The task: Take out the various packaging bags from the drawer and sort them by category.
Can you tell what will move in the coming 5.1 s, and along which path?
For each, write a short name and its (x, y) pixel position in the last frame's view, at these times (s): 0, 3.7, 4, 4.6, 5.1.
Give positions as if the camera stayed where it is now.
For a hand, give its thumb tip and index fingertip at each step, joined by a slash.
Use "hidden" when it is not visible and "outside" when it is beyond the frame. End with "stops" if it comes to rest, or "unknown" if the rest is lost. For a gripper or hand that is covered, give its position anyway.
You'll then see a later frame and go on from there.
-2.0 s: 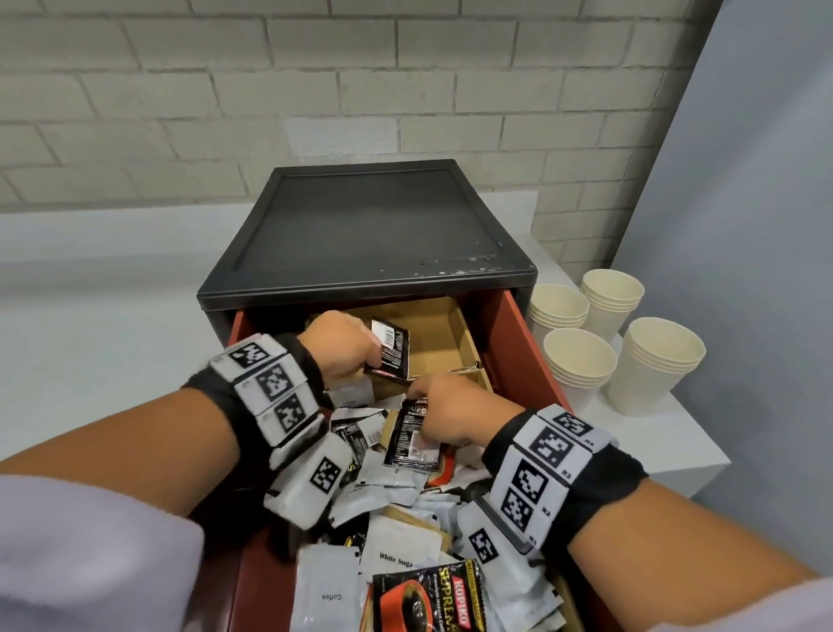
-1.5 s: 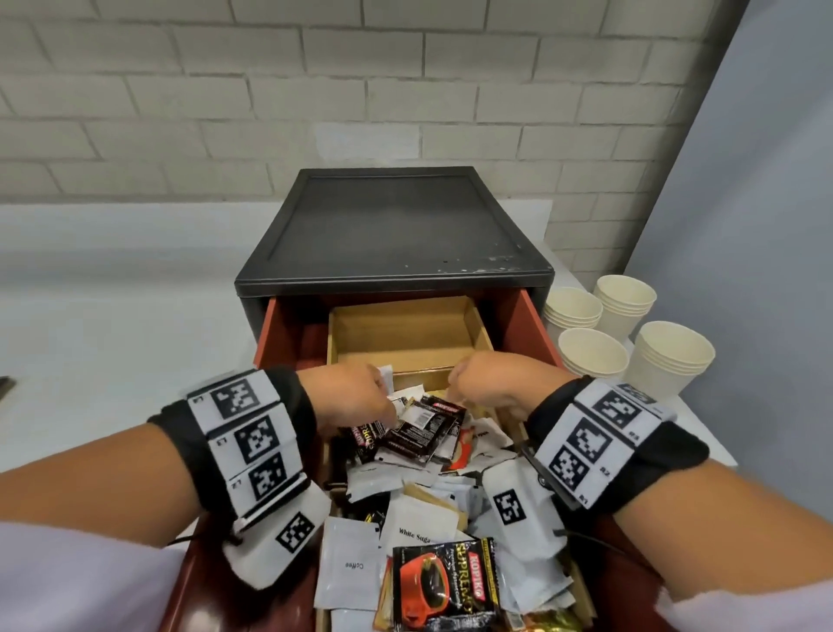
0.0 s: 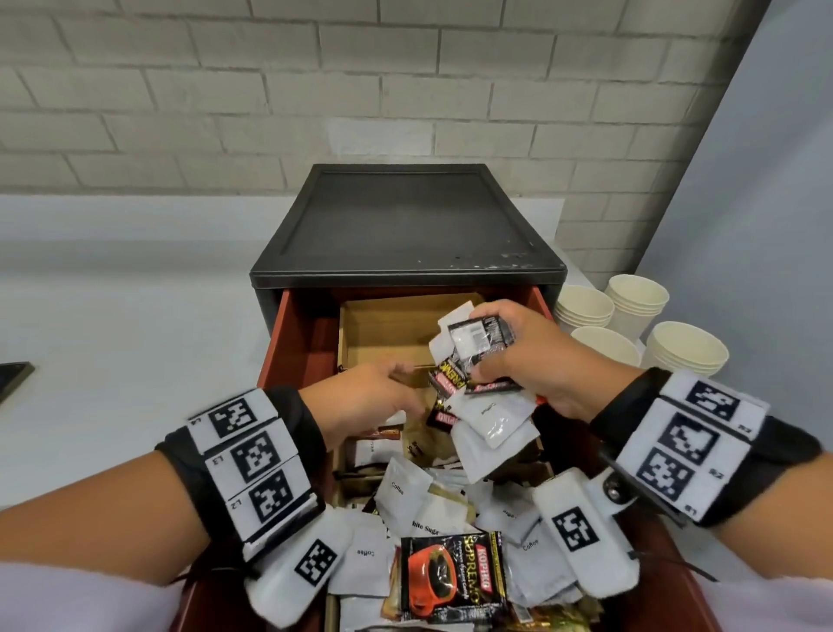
left hand: (423, 407)/(423, 372) (281, 362)/(285, 355) (277, 366)/(280, 356) (399, 359)/(395, 308) (554, 606)/(569, 563)

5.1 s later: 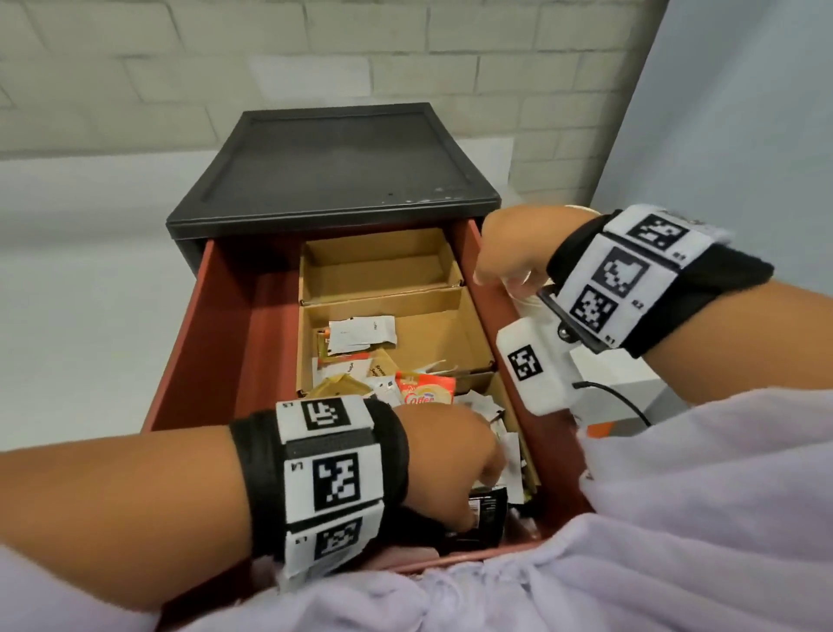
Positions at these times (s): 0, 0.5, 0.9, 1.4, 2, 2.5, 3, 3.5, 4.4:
black coffee sachet: (479, 517) (476, 521) (502, 508) (425, 358) (335, 240) (305, 286) (296, 301) (291, 292) (287, 290)
stack of white sachets: (361, 336) (361, 336) (361, 336) (361, 336) (361, 336) (361, 336) (361, 336) (360, 353) (351, 353)
left hand: (482, 506)/(501, 471) (472, 502)/(508, 450) (492, 487)/(525, 474) (407, 348)/(416, 341) (352, 245)/(360, 222) (302, 284)/(302, 253) (288, 298)/(298, 272) (288, 295)/(293, 281) (281, 291)/(283, 273)
right hand: (484, 268)/(500, 281) (469, 280)/(467, 277) (469, 281)/(470, 274) (487, 285)/(495, 280) (342, 242)/(338, 232) (382, 335)/(409, 350) (379, 350)/(370, 329) (370, 351)/(379, 340) (346, 337)/(358, 348)

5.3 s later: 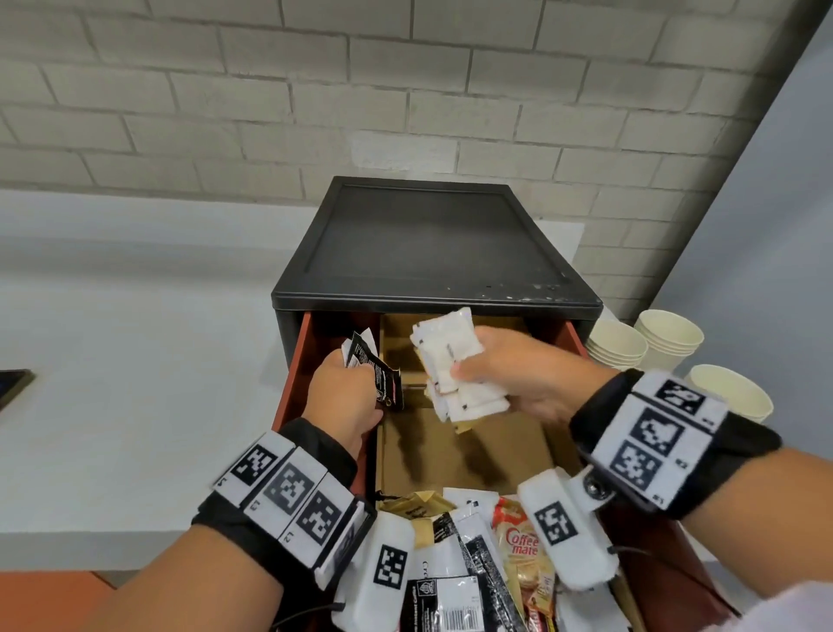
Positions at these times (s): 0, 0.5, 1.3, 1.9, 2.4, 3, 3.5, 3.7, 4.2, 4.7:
black coffee sachet: (375, 373) (370, 358) (360, 328) (359, 329) (342, 329) (353, 328) (346, 325) stops
stack of white sachets: (456, 366) (413, 343) (404, 325) (405, 326) (390, 324) (400, 329) (385, 324) (382, 329) (387, 330) (388, 335)
white coffee sachet: hidden hidden hidden hidden (487, 354) (470, 370) stops
white sugar sachets: hidden hidden (413, 314) (411, 316) (391, 309) (396, 310) (429, 333) (441, 323) (432, 246) (348, 261)
white coffee sachet: hidden hidden hidden hidden hidden hidden (373, 288) (368, 295) (382, 306) (386, 312)
orange Coffee-mate sachet: hidden hidden hidden hidden (403, 277) (405, 280) (407, 283) (395, 273) (416, 303) (427, 329)
left hand: (374, 370)/(367, 347) (425, 347)/(432, 319) (422, 353)/(415, 313) (419, 358)/(412, 316) (403, 350)/(397, 313) (414, 356)/(409, 318) (409, 345)/(401, 310) (401, 345)/(398, 310) (392, 343)/(388, 313) (393, 346)/(392, 314)
right hand: (448, 374)/(432, 353) (399, 342)/(380, 335) (397, 307)/(404, 238) (421, 258)/(410, 252) (500, 336)/(495, 337) (409, 294)/(416, 299) (424, 321)/(417, 326) (438, 300)/(439, 314) (439, 224)/(436, 229) (385, 285)/(388, 291)

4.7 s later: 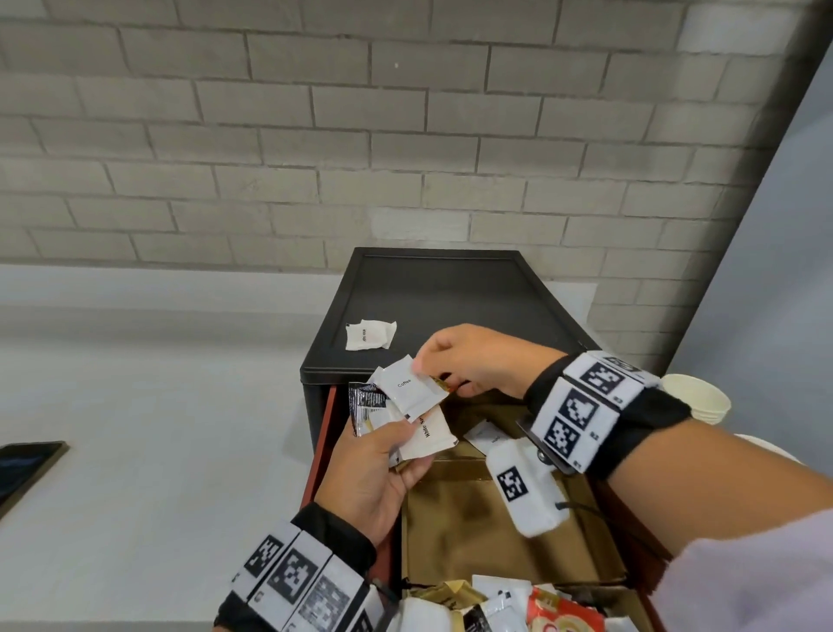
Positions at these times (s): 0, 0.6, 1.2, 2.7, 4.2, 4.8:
black coffee sachet: (367, 405) (406, 417) (440, 433) (416, 412) (402, 413) (398, 424)
stack of white sachets: (411, 409) (437, 431) (464, 460) (433, 443) (397, 390) (386, 392)
white coffee sachet: (409, 387) (436, 412) (513, 426) (463, 416) stops
orange Coffee-mate sachet: (452, 407) (469, 443) (470, 446) (523, 347) (541, 348) (541, 348)
white sugar sachet: (428, 435) (445, 460) (467, 490) (433, 448) (400, 331) (400, 331)
white creamer sachet: hidden hidden hidden hidden (520, 472) (508, 537)
brown sugar sachet: hidden hidden hidden hidden (422, 454) (446, 408)
left hand: (417, 423)/(416, 390) (444, 441)/(455, 410) (472, 461)/(472, 432) (425, 442)/(425, 418) (399, 417)/(411, 407) (399, 420)/(404, 409)
right hand: (408, 362)/(410, 365) (443, 401)/(435, 392) (518, 426)/(522, 437) (515, 362)/(526, 340) (504, 438)/(487, 438) (471, 405)/(452, 383)

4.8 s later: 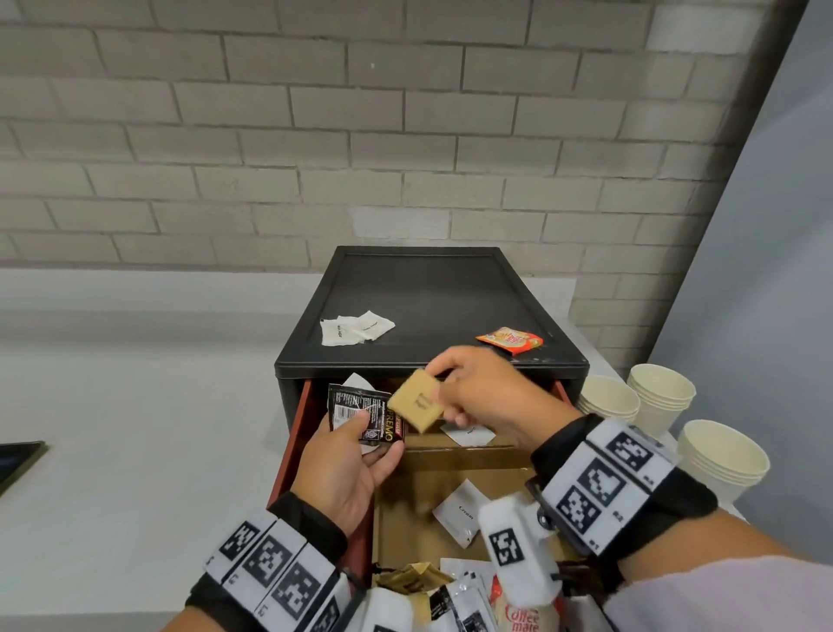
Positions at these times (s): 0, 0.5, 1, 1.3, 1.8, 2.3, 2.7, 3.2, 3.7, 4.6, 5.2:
black coffee sachet: (363, 413) (390, 410) (440, 421) (423, 412) (422, 418) (420, 425) stops
stack of white sachets: (359, 384) (355, 400) (354, 412) (354, 412) (360, 414) (376, 418) (384, 427) (390, 425) (402, 428) (460, 388) (460, 388)
brown sugar sachet: (418, 399) (421, 332) stops
white coffee sachet: hidden hidden hidden hidden hidden hidden (469, 417) (508, 508) (497, 465) (483, 405) (474, 422)
left hand: (371, 411)/(378, 401) (381, 404)/(386, 394) (354, 409)/(350, 395) (355, 407)/(353, 395) (360, 408)/(356, 398) (368, 417)/(368, 411) (383, 424)/(380, 420) (381, 423)/(382, 423) (385, 428)/(385, 423) (402, 457)/(400, 461) (418, 486)/(407, 485)
right hand: (440, 395)/(422, 374) (399, 414)/(398, 392) (462, 417)/(460, 415) (430, 422)/(440, 418) (476, 403)/(476, 404) (400, 392)/(401, 405) (472, 413)/(458, 402) (482, 432)/(472, 428) (506, 510)/(511, 509) (502, 405)/(493, 400) (681, 415)/(602, 417)

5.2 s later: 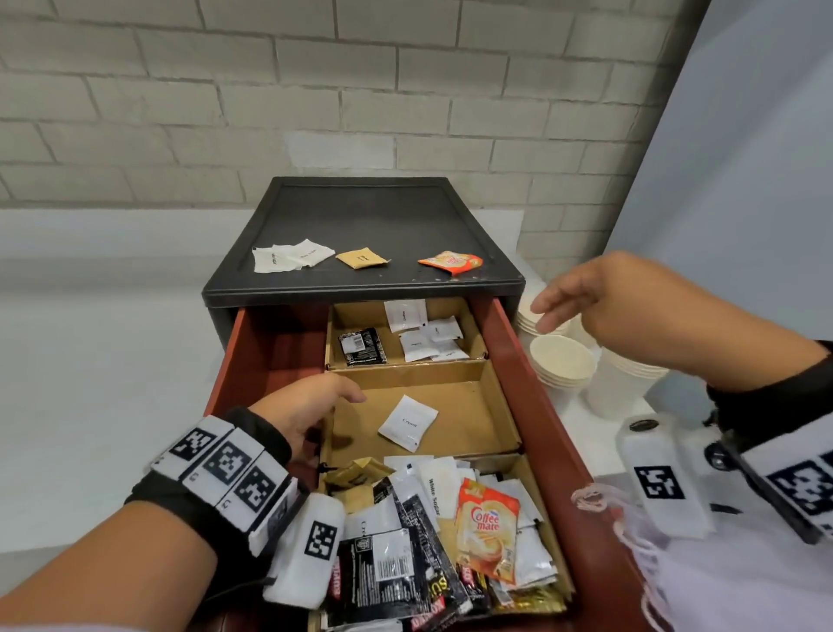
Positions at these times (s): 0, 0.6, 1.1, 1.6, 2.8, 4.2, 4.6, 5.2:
bunch of Kopiko and mixed sachets: (391, 560) (391, 560) (407, 577) (402, 567) (407, 462) (351, 341) (356, 344) (374, 344)
black Kopiko coffee sachet: hidden hidden hidden hidden (366, 503) (381, 315) (433, 282) (396, 262)
left hand: (363, 403)/(354, 405) (439, 578)/(469, 445) (402, 607)/(472, 483) (396, 599)/(426, 527) (410, 502)/(418, 476) (372, 346)/(372, 308) (368, 355)/(363, 313) (388, 361)/(389, 315)
right hand: (598, 311)/(529, 319) (533, 440)/(530, 390) (536, 429)/(528, 361) (535, 430)/(527, 362) (576, 367)/(555, 342) (384, 314)/(388, 307) (442, 287)/(445, 262) (379, 307)/(389, 312)

